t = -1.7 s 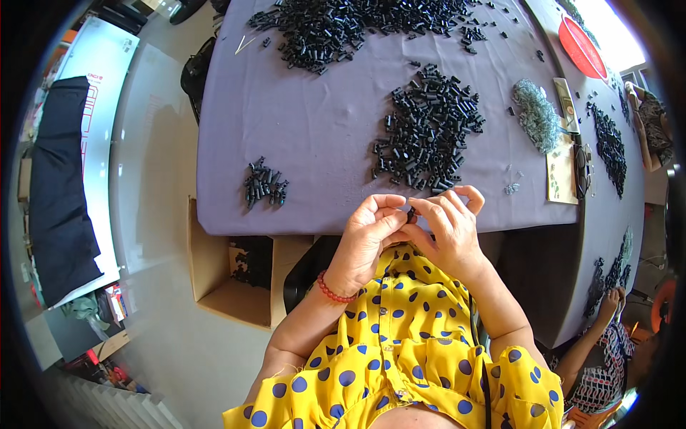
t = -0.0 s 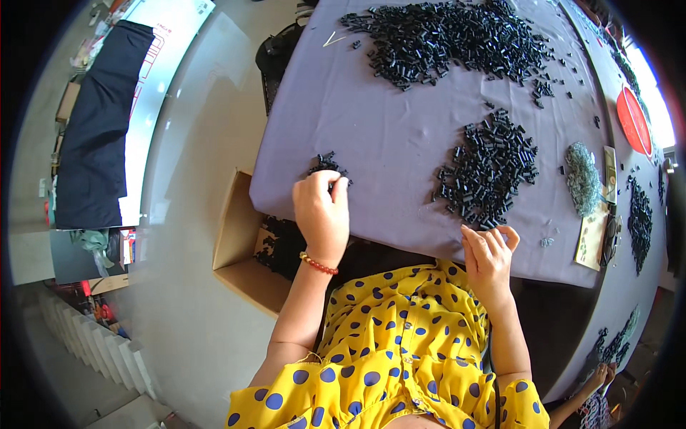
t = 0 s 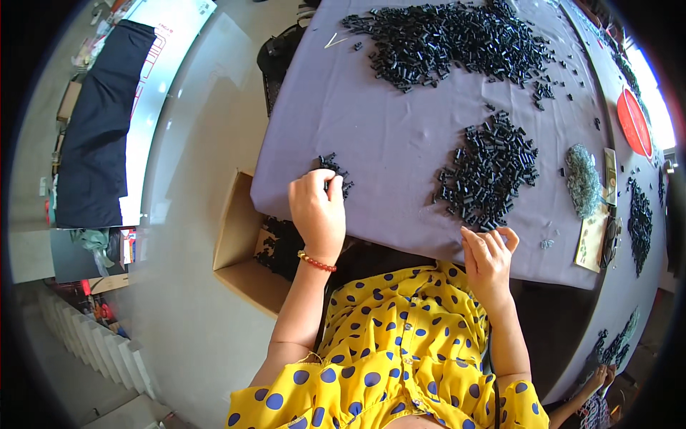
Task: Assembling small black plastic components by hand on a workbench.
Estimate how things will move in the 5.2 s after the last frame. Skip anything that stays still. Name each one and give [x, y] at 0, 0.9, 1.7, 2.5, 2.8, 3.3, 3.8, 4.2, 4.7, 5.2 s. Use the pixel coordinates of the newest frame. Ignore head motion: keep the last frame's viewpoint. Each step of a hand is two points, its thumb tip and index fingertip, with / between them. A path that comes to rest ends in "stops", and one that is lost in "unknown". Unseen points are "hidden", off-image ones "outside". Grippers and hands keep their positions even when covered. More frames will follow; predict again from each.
black plastic barrel: hidden hidden [459, 216] [463, 247] [462, 244] [462, 249] [459, 249] [450, 245] stops
small metal spring: hidden hidden hidden hidden [510, 238] [470, 242] hidden hidden hidden hidden
left hand: [343, 181]/[336, 179] [451, 151]/[459, 143] [456, 218]/[453, 211] [460, 247]/[465, 241] [458, 241]/[468, 236] [458, 249]/[458, 242] [455, 246]/[454, 236] [446, 244]/[445, 234] [447, 244]/[446, 237] [447, 243]/[446, 230]
right hand: [468, 242]/[467, 229] [475, 251]/[474, 239] [534, 259]/[542, 245] [531, 244]/[533, 244] [512, 244]/[513, 236] [473, 247]/[473, 240] [462, 253]/[463, 242] [463, 235]/[463, 219] [450, 230]/[446, 210] [467, 240]/[462, 230]

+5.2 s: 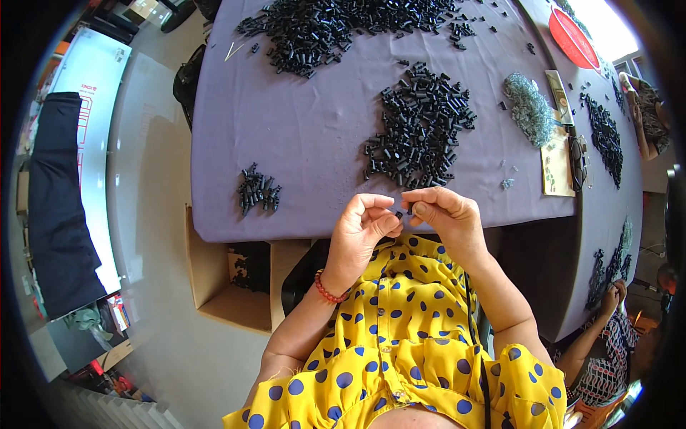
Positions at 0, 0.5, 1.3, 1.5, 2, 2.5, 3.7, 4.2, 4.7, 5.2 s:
black plastic barrel: [399, 214] [402, 217] [404, 221] [405, 222] [401, 219] [405, 219] [361, 198] hidden hidden hidden
left hand: [393, 217]/[390, 203] [396, 221]/[391, 205] [397, 224]/[392, 207] [398, 224]/[394, 207] [393, 219]/[391, 204] [396, 216]/[393, 198] [362, 204]/[349, 184] [277, 191]/[255, 178] [400, 171]/[407, 145] [398, 173]/[409, 150]
right hand: [414, 207]/[405, 199] [415, 206]/[408, 203] [410, 216]/[409, 208] [412, 220]/[409, 211] [398, 235]/[400, 210] [401, 230]/[403, 204] [409, 221]/[409, 192] [423, 211]/[415, 199] [431, 215]/[425, 203] [482, 195]/[485, 181]

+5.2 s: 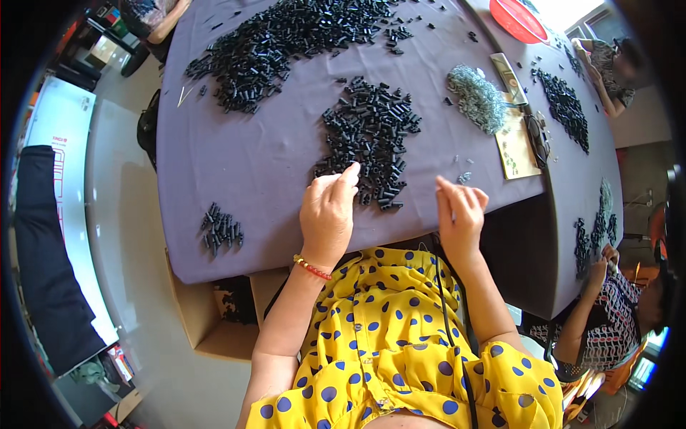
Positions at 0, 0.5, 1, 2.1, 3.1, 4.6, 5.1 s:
left hand: [352, 189]/[357, 166] [345, 199]/[346, 175] [342, 208]/[340, 186] [352, 219]/[348, 196] [361, 232]/[361, 215] [354, 235]/[355, 223] [353, 233]/[354, 222]
right hand: [440, 195]/[439, 180] [456, 201]/[456, 184] [459, 202]/[455, 176] [461, 217]/[450, 194] [434, 201]/[433, 194] [378, 206]/[375, 197] [371, 186]/[373, 182]

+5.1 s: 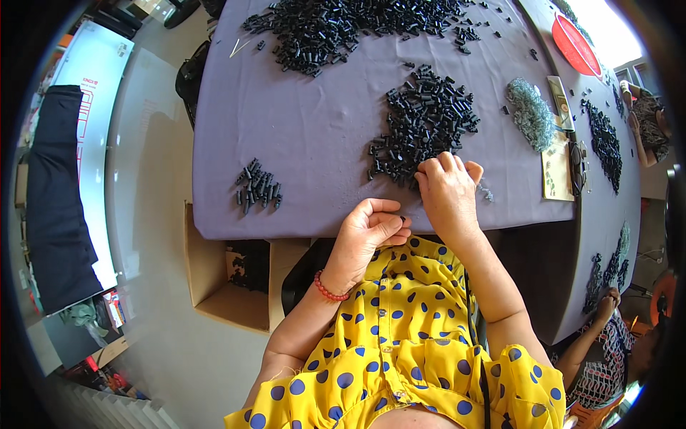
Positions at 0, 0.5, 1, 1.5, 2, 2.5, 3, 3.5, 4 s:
black plastic plunger: hidden [426, 180] [419, 205] [421, 205] [417, 210] [414, 213] stops
right hand: [421, 174]/[423, 171] [430, 187]/[434, 181] [429, 203]/[420, 194] [430, 198]/[422, 200] [426, 204]/[417, 204] [421, 207]/[417, 208] [414, 214]/[418, 213] [407, 230]/[411, 209] [401, 231]/[411, 203]

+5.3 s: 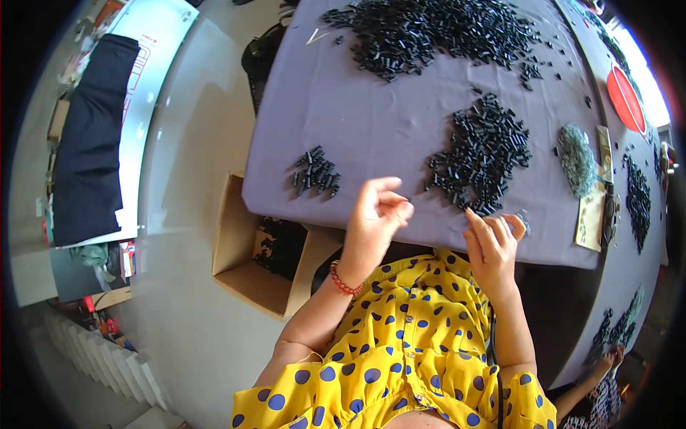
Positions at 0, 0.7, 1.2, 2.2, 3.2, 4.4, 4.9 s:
black plastic barrel: hidden hidden hidden [461, 231] [446, 236] hidden hidden
left hand: [407, 207]/[397, 184] [333, 172]/[319, 155] [444, 174]/[450, 151] [457, 228]/[463, 211] [447, 217]/[456, 218] [458, 224]/[460, 212] [455, 222]/[458, 210]
right hand: [464, 233]/[468, 211] [469, 231]/[468, 218] [484, 239]/[485, 228] [516, 219]/[519, 219] [465, 233]/[468, 230] stops

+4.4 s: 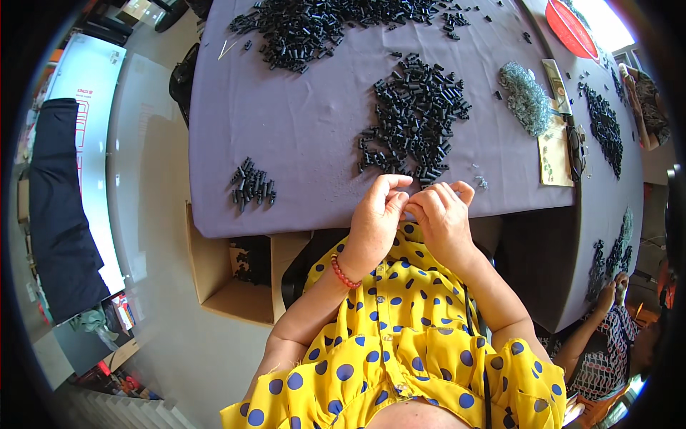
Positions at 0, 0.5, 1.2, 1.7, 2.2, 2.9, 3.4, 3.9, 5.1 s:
black plastic barrel: hidden hidden hidden hidden hidden [360, 188] [391, 193] stops
small metal spring: hidden hidden hidden hidden [407, 197] [389, 188] [393, 185] [395, 190] hidden
left hand: [406, 196]/[407, 183] [404, 195]/[405, 181] [400, 193]/[403, 185] [388, 191]/[387, 174] [362, 182]/[357, 172] [352, 189]/[359, 174] [387, 198]/[389, 184] [389, 198]/[390, 186] [389, 199]/[386, 189]
right hand: [410, 203]/[416, 203] [410, 205]/[414, 205] [405, 214]/[411, 207] [413, 201]/[412, 192] [412, 201]/[409, 187] [394, 198]/[395, 190] [404, 191]/[401, 180] [406, 198]/[400, 180] [418, 140]/[421, 136]

